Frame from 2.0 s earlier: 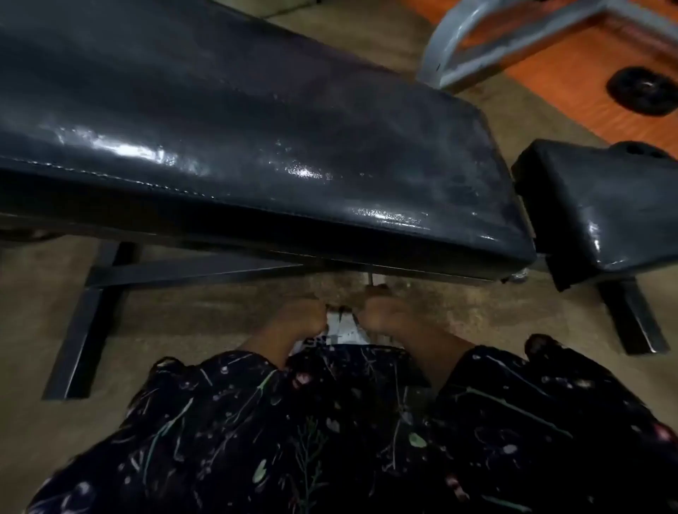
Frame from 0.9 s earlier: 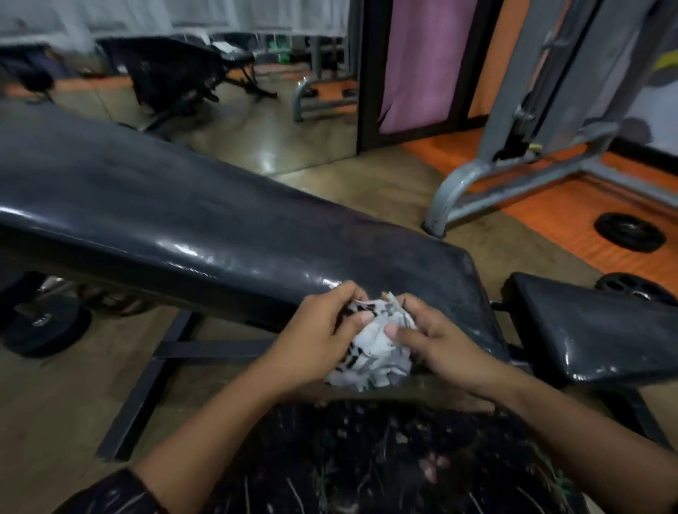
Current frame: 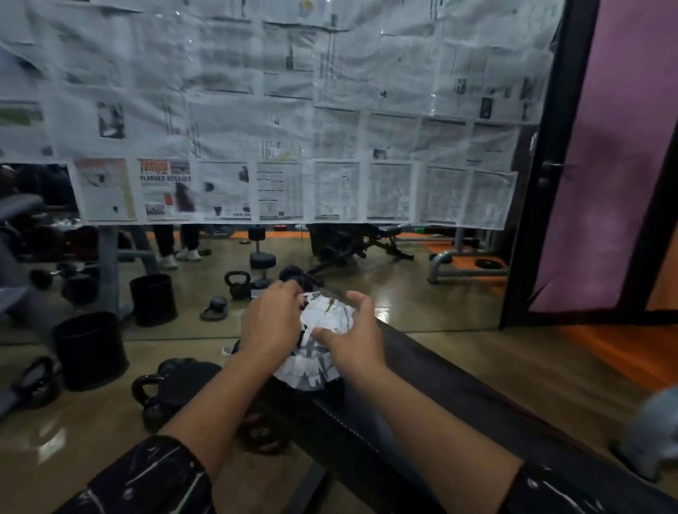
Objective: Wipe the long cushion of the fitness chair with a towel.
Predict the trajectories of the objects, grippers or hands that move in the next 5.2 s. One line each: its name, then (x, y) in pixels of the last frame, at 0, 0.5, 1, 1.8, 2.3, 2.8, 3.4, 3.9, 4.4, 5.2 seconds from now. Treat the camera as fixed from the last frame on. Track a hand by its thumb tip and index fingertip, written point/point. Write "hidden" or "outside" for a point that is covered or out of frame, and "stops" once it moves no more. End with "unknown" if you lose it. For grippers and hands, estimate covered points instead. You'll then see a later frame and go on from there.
white and black patterned towel: (316, 339) (307, 339) (300, 329) (310, 339) (316, 327) (323, 314) (319, 306) (313, 307) (309, 313) (310, 312)
left hand: (298, 289)/(298, 292) (271, 301)/(276, 319) (271, 321)/(253, 292) (280, 326)/(285, 310) (284, 310)/(293, 308) (289, 350)/(290, 325) stops
right hand: (313, 329)/(342, 294) (267, 345)/(274, 308) (281, 331)/(269, 314) (304, 343)/(290, 321) (312, 329)/(299, 311) (315, 315)/(306, 299) (306, 310)/(300, 295) (299, 312)/(292, 300) (295, 319)/(287, 305) (303, 316)/(303, 302)

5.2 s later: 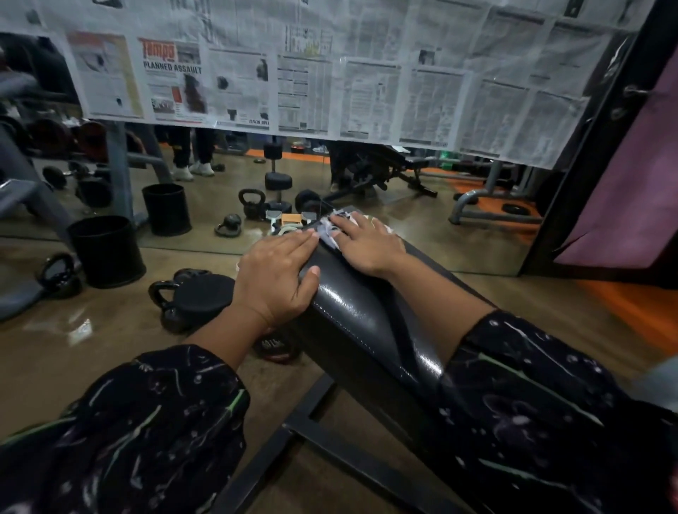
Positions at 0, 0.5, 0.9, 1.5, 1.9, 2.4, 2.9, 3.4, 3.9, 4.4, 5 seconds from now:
white and black patterned towel: (339, 228) (346, 226) (357, 226) (329, 225) (351, 225) (356, 240) (367, 262) (365, 288) (370, 292) (359, 290) (370, 270)
right hand: (332, 231)/(331, 216) (345, 227)/(345, 212) (360, 226)/(361, 212) (330, 223)/(326, 210) (347, 227)/(350, 212) (349, 243)/(347, 222) (363, 266)/(359, 242) (361, 293)/(353, 260) (367, 294)/(356, 261) (358, 288)/(346, 257) (356, 270)/(356, 246)

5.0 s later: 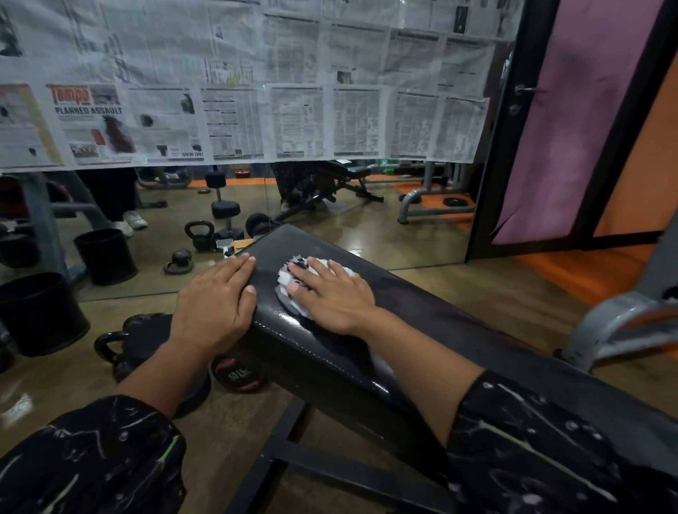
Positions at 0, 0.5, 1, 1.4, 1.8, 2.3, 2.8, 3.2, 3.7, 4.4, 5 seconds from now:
white and black patterned towel: (305, 282) (316, 279) (306, 285) (318, 286) (330, 295) (353, 301) (363, 309) (365, 317) (374, 322) (362, 349) (392, 329)
left hand: (252, 284)/(249, 260) (250, 286)/(247, 261) (251, 286)/(247, 262) (255, 285)/(248, 258) (268, 285)/(264, 258) (311, 283)/(311, 270) (310, 292)/(310, 276) stops
right hand: (290, 285)/(290, 262) (299, 284)/(300, 263) (295, 290)/(290, 268) (307, 291)/(301, 269) (319, 296)/(317, 272) (345, 302)/(342, 279) (356, 309)/(350, 285) (360, 316)/(350, 291) (368, 321)/(361, 296) (353, 358)/(344, 319) (389, 330)/(380, 301)

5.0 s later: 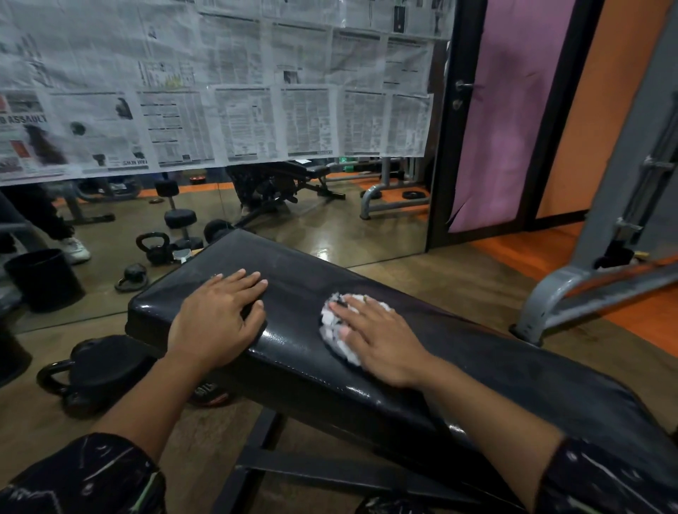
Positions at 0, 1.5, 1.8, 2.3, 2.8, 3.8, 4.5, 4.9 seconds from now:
white and black patterned towel: (345, 324) (359, 320) (344, 319) (354, 322) (362, 329) (364, 349) (390, 312) (398, 344)
left hand: (260, 300)/(262, 281) (303, 317)/(307, 309) (307, 323)/(307, 310) stops
right hand: (343, 325)/(332, 298) (355, 323)/(345, 298) (338, 325)/(329, 297) (349, 331)/(337, 302) (357, 339)/(343, 308) (367, 356)/(343, 328) (385, 308)/(379, 287) (400, 343)/(382, 319)

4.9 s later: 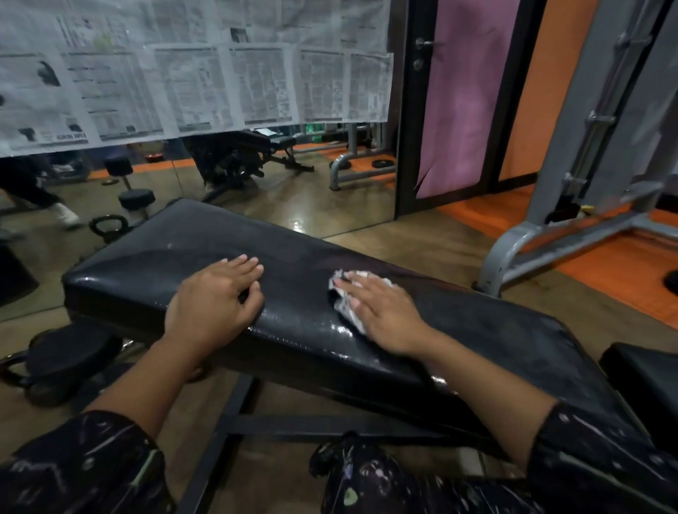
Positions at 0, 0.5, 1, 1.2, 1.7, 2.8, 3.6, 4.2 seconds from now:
white and black patterned towel: (350, 297) (348, 295) (356, 301) (342, 318) (341, 315) (372, 314) (358, 339) (392, 318)
left hand: (256, 284)/(258, 271) (265, 280)/(263, 267) (306, 296)/(312, 286) (303, 296)/(308, 288) (302, 296)/(308, 286) (304, 320)/(306, 291) stops
right hand: (350, 295)/(335, 276) (342, 295)/(333, 275) (352, 300)/(341, 280) (321, 334)/(309, 302) (321, 332)/(307, 301) (368, 314)/(359, 287) (355, 344)/(341, 309) (391, 318)/(379, 294)

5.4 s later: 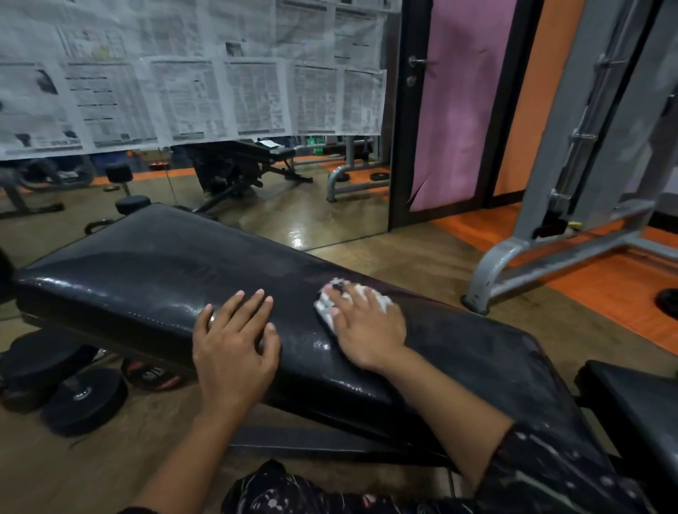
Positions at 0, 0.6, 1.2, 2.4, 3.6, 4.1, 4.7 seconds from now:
white and black patterned towel: (341, 303) (323, 333) (350, 348) (378, 291) (369, 337) (377, 357) (405, 345)
left hand: (268, 323)/(268, 301) (264, 324)/(264, 300) (261, 325)/(262, 302) (261, 325)/(258, 300) stops
right hand: (334, 309)/(327, 286) (318, 341)/(303, 309) (349, 356)/(328, 325) (379, 289)/(374, 277) (369, 347)/(352, 316) (375, 365)/(360, 334) (403, 346)/(392, 321)

